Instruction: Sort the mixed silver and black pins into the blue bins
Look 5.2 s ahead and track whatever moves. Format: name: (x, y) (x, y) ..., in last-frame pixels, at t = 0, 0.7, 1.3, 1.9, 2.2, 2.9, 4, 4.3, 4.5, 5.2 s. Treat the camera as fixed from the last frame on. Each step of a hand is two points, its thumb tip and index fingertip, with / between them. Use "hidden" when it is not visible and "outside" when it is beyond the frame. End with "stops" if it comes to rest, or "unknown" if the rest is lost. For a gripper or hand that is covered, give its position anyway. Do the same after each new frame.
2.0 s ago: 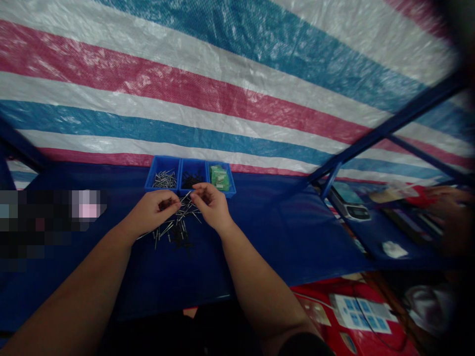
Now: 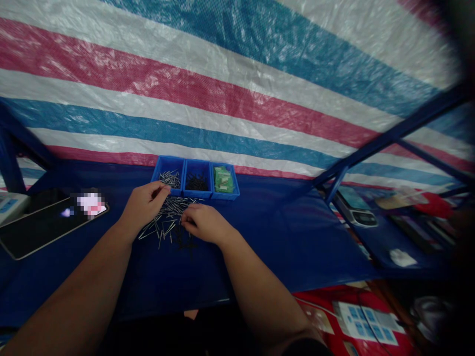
black pin: (183, 222) (189, 201) (195, 190) hidden hidden hidden hidden hidden hidden hidden
black pin: hidden hidden hidden hidden hidden (187, 235) (196, 201) (198, 192) hidden hidden
left hand: (170, 188)/(168, 195) (191, 208)/(189, 205) (185, 204)/(183, 202) (187, 204)/(186, 202) (175, 198)/(173, 198) (178, 202)/(176, 204) (180, 205)/(179, 205) (183, 212)/(183, 213) (184, 220)/(185, 218) (181, 216)/(181, 216)
right hand: (186, 223)/(185, 224) (190, 198)/(189, 199) (197, 189)/(199, 182) (193, 193)/(194, 192) (196, 194)/(198, 187) (193, 251)/(192, 240) (198, 203)/(195, 202) (197, 201)/(196, 194) (198, 218)/(192, 216) (193, 207)/(190, 206)

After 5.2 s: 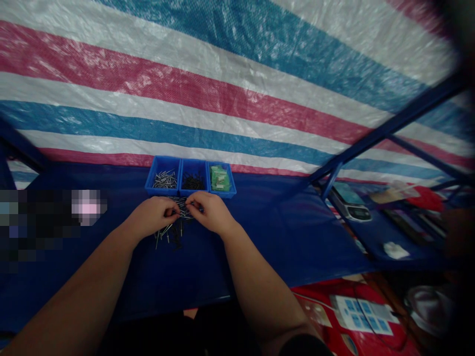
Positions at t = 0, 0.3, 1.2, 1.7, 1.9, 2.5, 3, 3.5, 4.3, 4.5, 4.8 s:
black pin: hidden hidden hidden hidden hidden hidden hidden (180, 214) (187, 194) hidden hidden
right hand: (190, 206)/(187, 205) (193, 203)/(191, 200) (189, 215)/(188, 216) (197, 190)/(194, 183) (189, 204)/(186, 203) (188, 209)/(186, 210) (189, 204)/(186, 197) (184, 215)/(182, 214) (190, 195)/(187, 193) (194, 190)/(193, 181) (186, 200)/(184, 197)

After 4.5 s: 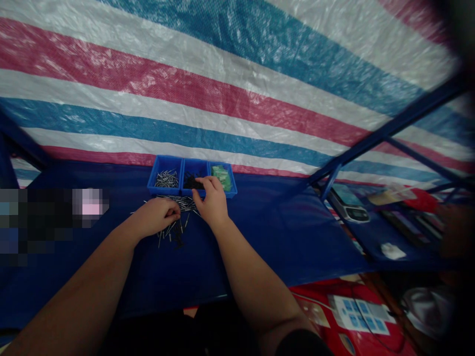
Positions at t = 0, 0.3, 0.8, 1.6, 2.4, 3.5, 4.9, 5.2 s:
left hand: (178, 215)/(178, 218) (179, 206)/(177, 208) (179, 196)/(179, 197) (175, 201)/(175, 203) (175, 202)/(175, 204) (171, 217)/(175, 215) (174, 225)/(175, 216) (168, 222)/(175, 216)
right hand: (195, 189)/(194, 181) (188, 199)/(186, 197) (182, 207)/(181, 208) (187, 232)/(183, 227) (186, 214)/(184, 216) (184, 226)/(181, 225) (200, 190)/(200, 181) (189, 221)/(188, 218)

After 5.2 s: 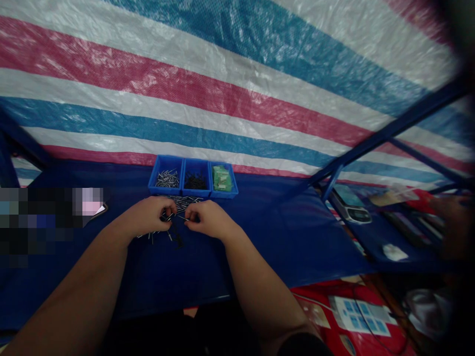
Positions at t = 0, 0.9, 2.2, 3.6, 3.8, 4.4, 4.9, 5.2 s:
silver pin: hidden hidden hidden (160, 201) (159, 196) (158, 178) (163, 176) hidden
left hand: (169, 222)/(175, 216) (171, 220)/(177, 216) (159, 206)/(158, 202) (164, 205)/(166, 201) (165, 201)/(165, 196) (161, 177)/(151, 180) (164, 178)/(159, 173) (176, 196)/(177, 190)
right hand: (190, 222)/(189, 219) (198, 201)/(199, 201) (195, 194)/(193, 186) (198, 214)/(194, 211) (198, 214)/(194, 211) (197, 214)/(193, 210) (199, 215)/(194, 213) (197, 209)/(193, 206)

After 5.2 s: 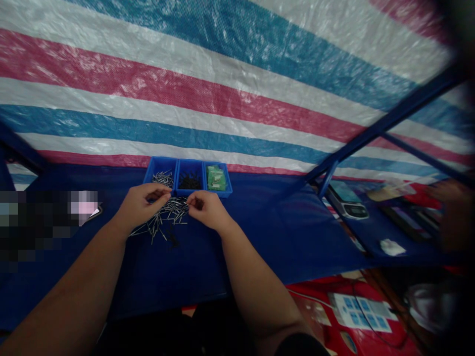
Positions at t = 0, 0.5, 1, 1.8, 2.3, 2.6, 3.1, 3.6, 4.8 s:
silver pin: hidden (183, 205) (181, 195) hidden hidden hidden hidden hidden hidden
silver pin: hidden hidden hidden hidden hidden (185, 204) (185, 203) (163, 182) hidden
left hand: (170, 196)/(171, 191) (180, 208)/(182, 207) (173, 199)/(173, 199) (176, 204)/(171, 207) (178, 207)/(178, 204) (183, 210)/(183, 204) (179, 204)/(184, 204) (162, 185)/(161, 182) (160, 184)/(157, 184)
right hand: (191, 208)/(188, 206) (189, 206)/(186, 205) (189, 202)/(188, 198) (194, 209)/(192, 207) (194, 207)/(195, 207) (192, 206)/(192, 206) (190, 204)/(188, 206) (192, 203)/(189, 205) (199, 207)/(198, 202)

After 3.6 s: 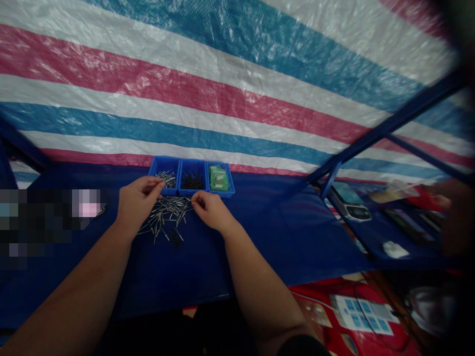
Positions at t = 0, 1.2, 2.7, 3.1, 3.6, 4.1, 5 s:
silver pin: hidden hidden hidden hidden (191, 200) (187, 201) (171, 190)
left hand: (165, 185)/(163, 181) (162, 184)/(160, 183) (180, 204)/(181, 202) (183, 203)/(183, 204) (164, 184)/(159, 176) (182, 203)/(183, 205) (172, 191)/(165, 197)

